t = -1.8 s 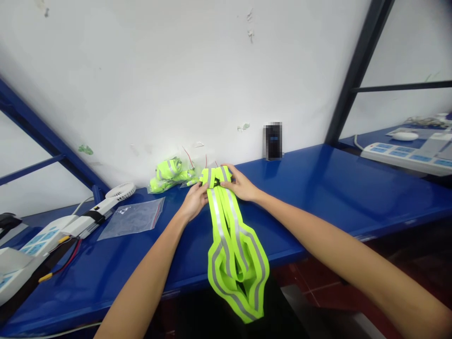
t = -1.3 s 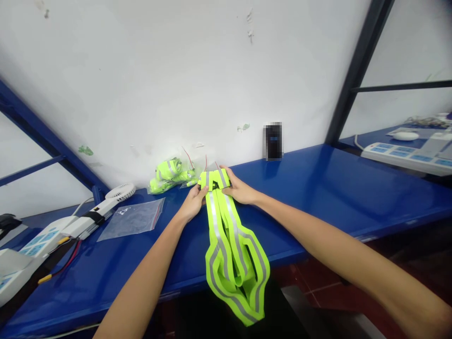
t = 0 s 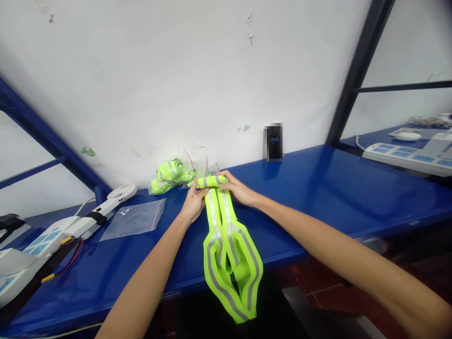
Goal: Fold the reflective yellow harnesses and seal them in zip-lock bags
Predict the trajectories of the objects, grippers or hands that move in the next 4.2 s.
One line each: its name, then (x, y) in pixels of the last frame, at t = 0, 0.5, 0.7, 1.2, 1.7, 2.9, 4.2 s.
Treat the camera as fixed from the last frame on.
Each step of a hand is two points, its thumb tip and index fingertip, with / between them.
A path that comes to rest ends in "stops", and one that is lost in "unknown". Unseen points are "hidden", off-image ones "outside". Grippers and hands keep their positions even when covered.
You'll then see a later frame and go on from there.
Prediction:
reflective yellow harness: (227, 241) (230, 244) (232, 243) (230, 239) (228, 236) (227, 228) (222, 213)
left hand: (213, 189)/(207, 178) (212, 187)/(212, 179) (214, 189)/(206, 175) (213, 191)/(199, 175) (214, 191)/(208, 179) (201, 178)/(206, 175) (208, 183)/(207, 176)
right hand: (220, 185)/(215, 178) (222, 180)/(221, 170) (221, 183)/(219, 175) (220, 185)/(219, 172) (220, 188)/(216, 170) (220, 193)/(214, 184) (219, 189)/(218, 180)

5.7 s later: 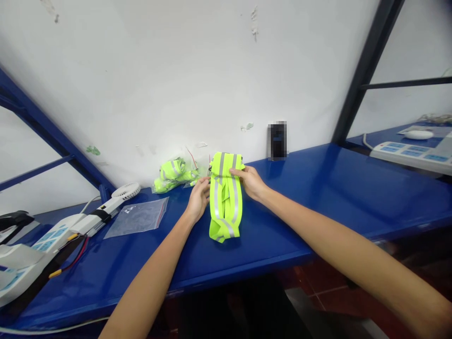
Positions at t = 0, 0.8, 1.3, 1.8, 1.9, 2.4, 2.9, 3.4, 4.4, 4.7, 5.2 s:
reflective yellow harness: (225, 193) (224, 201) (224, 205) (227, 208) (227, 206) (220, 199) (223, 202) (224, 201) (224, 199) (222, 198) (221, 197)
left hand: (210, 180)/(212, 179) (218, 188)/(214, 185) (218, 189)/(217, 185) (217, 182)/(218, 176) (217, 182)/(218, 177) (209, 179)/(208, 174) (216, 182)/(213, 176) (218, 184)/(216, 175) (217, 183)/(212, 175) (216, 185)/(209, 176) (215, 188)/(206, 169)
right hand: (229, 172)/(227, 170) (226, 180)/(224, 165) (225, 186)/(221, 170) (229, 190)/(220, 178) (230, 189)/(220, 173) (224, 183)/(222, 179) (222, 189)/(220, 184) (223, 192)/(222, 180) (222, 187)/(232, 172) (220, 190)/(221, 174) (222, 183)/(222, 173)

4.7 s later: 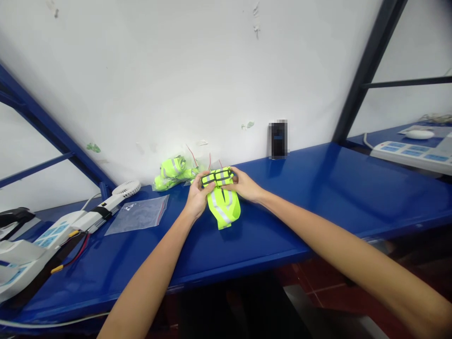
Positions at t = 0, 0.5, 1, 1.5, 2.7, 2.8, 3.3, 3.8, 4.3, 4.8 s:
reflective yellow harness: (222, 196) (221, 195) (219, 193) (219, 190) (222, 187) (221, 189) (213, 184) (218, 188) (223, 186) (219, 185)
left hand: (216, 183)/(209, 174) (215, 186)/(206, 167) (218, 190)/(216, 178) (216, 186)/(213, 180) (220, 188)/(215, 175) (220, 187)/(215, 176) (215, 185)/(206, 174) (217, 191)/(213, 177) (221, 203)/(222, 171) (221, 193)/(216, 179)
right hand: (221, 188)/(222, 172) (222, 181)/(222, 171) (223, 184)/(222, 169) (224, 183)/(225, 170) (227, 188)/(225, 169) (227, 190)/(222, 170) (224, 175)/(219, 172) (225, 175)/(221, 177) (232, 174)/(229, 175) (227, 175)/(225, 175)

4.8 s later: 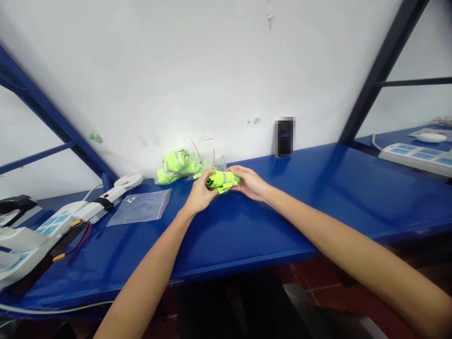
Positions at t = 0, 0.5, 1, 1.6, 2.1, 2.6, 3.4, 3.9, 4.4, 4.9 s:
reflective yellow harness: (222, 181) (220, 179) (223, 185) (221, 186) (223, 192) (224, 187) (221, 189) (219, 190) (222, 192) (227, 186)
clear zip-lock bag: (141, 207) (141, 207) (141, 207) (141, 207) (141, 207) (141, 207) (141, 207) (141, 207) (141, 205) (183, 199)
left hand: (224, 188)/(219, 174) (224, 186)/(217, 178) (229, 191)/(224, 176) (225, 187)/(222, 183) (223, 183)/(219, 189) (218, 176)/(219, 181) (219, 177)/(217, 180) (219, 180)/(213, 179) (158, 218)/(161, 190) (206, 201)/(204, 188)
right hand: (231, 170)/(229, 170) (224, 177)/(222, 171) (225, 174)/(226, 179) (223, 181)/(222, 182) (226, 178)/(226, 185) (219, 191)/(221, 174) (219, 197)/(216, 176) (219, 198)/(215, 184) (219, 190)/(220, 182) (225, 179)/(228, 174)

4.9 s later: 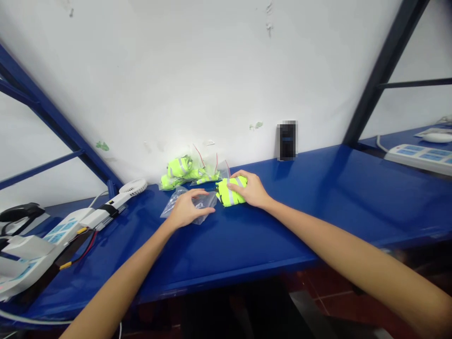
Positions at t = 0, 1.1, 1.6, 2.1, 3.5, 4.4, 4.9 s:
reflective yellow harness: (232, 191) (240, 181) (235, 187) (235, 189) (232, 192) (224, 197) (218, 198)
clear zip-lock bag: (189, 205) (210, 199) (208, 204) (205, 189) (211, 194) stops
left hand: (211, 206)/(208, 194) (232, 212)/(220, 215) (223, 191)/(224, 200) (220, 188)/(221, 192) (234, 206)/(232, 178) (232, 209)/(231, 182) (233, 204)/(232, 183)
right hand: (229, 184)/(231, 180) (239, 172)/(241, 171) (234, 177)/(236, 178) (232, 181)/(235, 177) (239, 177)/(233, 181) (228, 191)/(235, 183) (226, 194)/(228, 192)

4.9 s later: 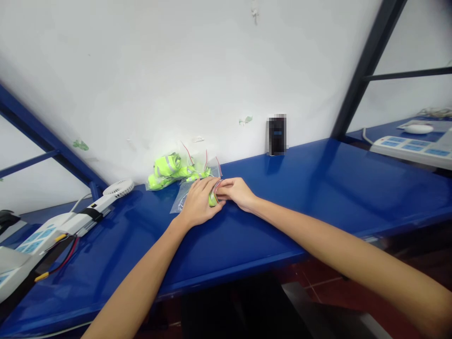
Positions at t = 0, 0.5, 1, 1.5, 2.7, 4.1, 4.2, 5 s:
reflective yellow harness: (206, 196) (193, 193) (192, 220) (202, 219) (217, 228) (217, 228) (217, 228) (213, 225)
clear zip-lock bag: (197, 196) (198, 195) (198, 216) (205, 215) (215, 225) (214, 225) (214, 226) (211, 221)
left hand: (223, 202)/(221, 180) (224, 204)/(224, 177) (201, 180)/(207, 182) (215, 197)/(219, 204) (216, 195)/(214, 188) (215, 192)/(216, 193) (215, 192)/(215, 193) (203, 191)/(203, 195)
right hand: (214, 192)/(216, 190) (216, 196)/(221, 200) (211, 198)/(213, 210) (219, 199)/(215, 187) (218, 194)/(218, 194) (216, 194)/(218, 196) (216, 194)/(217, 195) (221, 192)/(224, 196)

